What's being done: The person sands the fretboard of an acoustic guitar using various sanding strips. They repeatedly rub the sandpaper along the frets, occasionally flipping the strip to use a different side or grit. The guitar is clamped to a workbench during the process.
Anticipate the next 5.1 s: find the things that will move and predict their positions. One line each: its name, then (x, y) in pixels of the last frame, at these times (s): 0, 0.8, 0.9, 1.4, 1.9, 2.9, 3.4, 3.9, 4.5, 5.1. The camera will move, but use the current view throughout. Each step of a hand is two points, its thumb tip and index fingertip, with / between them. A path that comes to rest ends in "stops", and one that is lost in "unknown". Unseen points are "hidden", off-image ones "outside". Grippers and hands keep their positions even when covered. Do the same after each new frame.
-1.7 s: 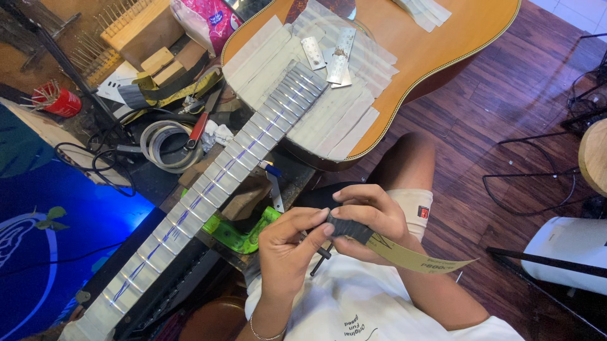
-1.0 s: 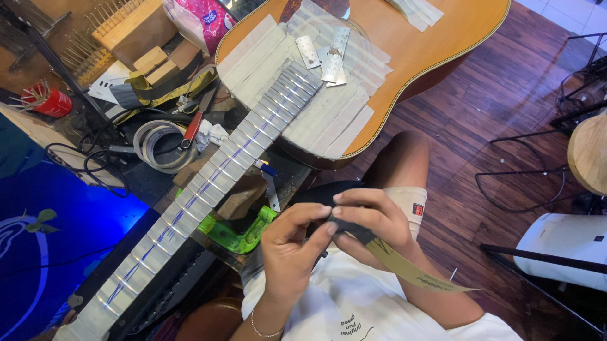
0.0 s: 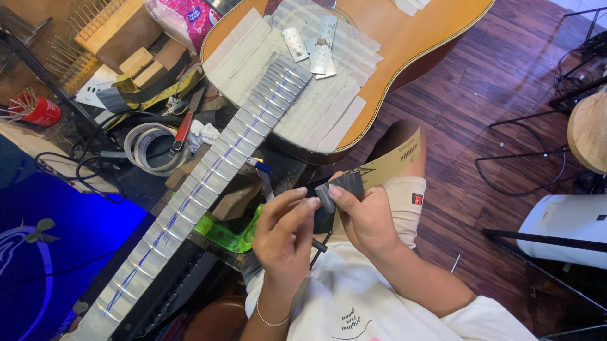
black and tan sandpaper strip: (372, 172) (377, 158) (381, 163) (385, 160) (383, 158) (383, 177) (386, 135) (384, 137) (379, 167) (390, 159)
left hand: (308, 208)/(311, 202) (317, 198)/(310, 183) (317, 197)/(318, 186) (327, 192)/(322, 182) (321, 188)/(318, 179) (324, 185)/(323, 177) (312, 168)/(307, 160) (310, 174)/(302, 166) (310, 189)/(305, 187) (312, 181)/(302, 169)
right hand: (332, 188)/(332, 184) (325, 199)/(319, 185) (326, 196)/(318, 185) (329, 182)/(326, 181) (328, 177)/(323, 175) (332, 183)/(330, 174) (316, 163)/(314, 151) (313, 165)/(310, 157) (316, 185)/(312, 177) (318, 171)/(314, 165)

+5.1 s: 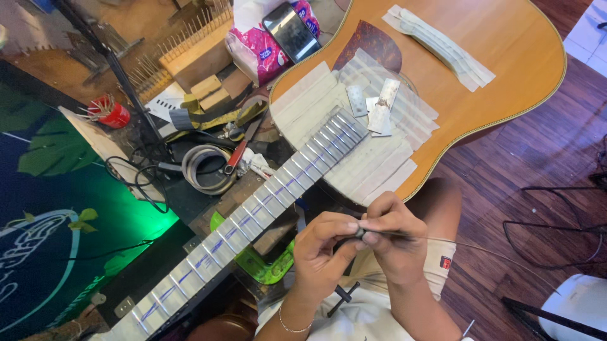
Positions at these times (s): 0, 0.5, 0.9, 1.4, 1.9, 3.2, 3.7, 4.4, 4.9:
black and tan sandpaper strip: (446, 242) (399, 205) (378, 193) (352, 185) (268, 166) (290, 189) (275, 181) (309, 206) (317, 212)
left hand: (363, 243)/(355, 230) (330, 230)/(301, 201) (258, 201)/(245, 183) (263, 202)/(258, 188) (256, 207)/(248, 191) (276, 206)/(254, 177) (268, 214)/(257, 195) (276, 219)/(257, 180) (271, 226)/(259, 181)
right hand: (370, 234)/(367, 228) (340, 214)/(339, 206) (329, 160)/(330, 153) (322, 157)/(323, 153) (307, 147)/(301, 134) (319, 151)/(316, 146) (318, 152)/(315, 145) (330, 160)/(329, 162) (328, 166)/(331, 163)

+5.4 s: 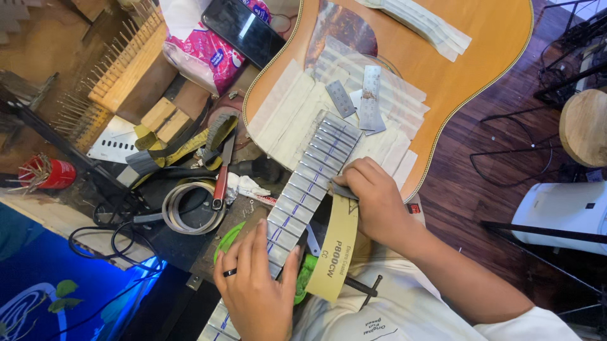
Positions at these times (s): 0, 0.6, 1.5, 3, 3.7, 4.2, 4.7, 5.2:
black and tan sandpaper strip: (338, 242) (322, 233) (339, 241) (315, 229) (303, 225) (289, 216) (278, 208) (277, 213)
left hand: (297, 250)/(263, 222) (296, 255)/(263, 221) (298, 249)/(264, 223) (292, 261)/(264, 222) (289, 263)/(266, 228) (293, 259)/(263, 233) (297, 254)/(262, 227) (297, 258)/(268, 236)
right hand: (337, 186)/(342, 186) (329, 177)/(337, 180) (334, 186)/(340, 184) (331, 178)/(330, 177) (333, 180)/(328, 174) (325, 177)/(320, 171) stops

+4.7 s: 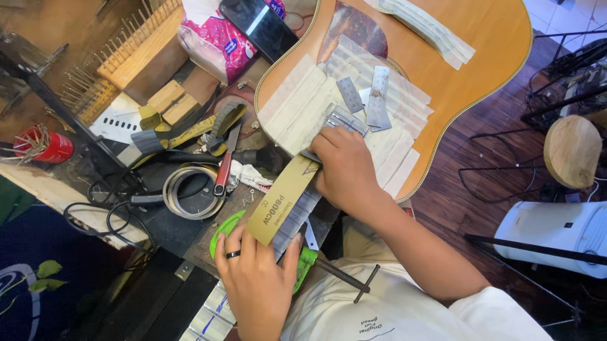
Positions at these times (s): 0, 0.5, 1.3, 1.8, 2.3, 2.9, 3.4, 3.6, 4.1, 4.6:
black and tan sandpaper strip: (283, 197) (282, 201) (401, 216) (373, 217) (359, 204) (285, 174) (313, 184) (356, 199) (335, 195) (283, 174)
right hand: (328, 169)/(320, 160) (327, 168)/(325, 161) (344, 182)/(346, 182) (331, 175)/(336, 175) (321, 162)/(331, 168) (322, 162)/(320, 154) (325, 166)/(326, 163) (326, 169)/(349, 178) (329, 168)/(341, 170) (324, 168)/(323, 158)

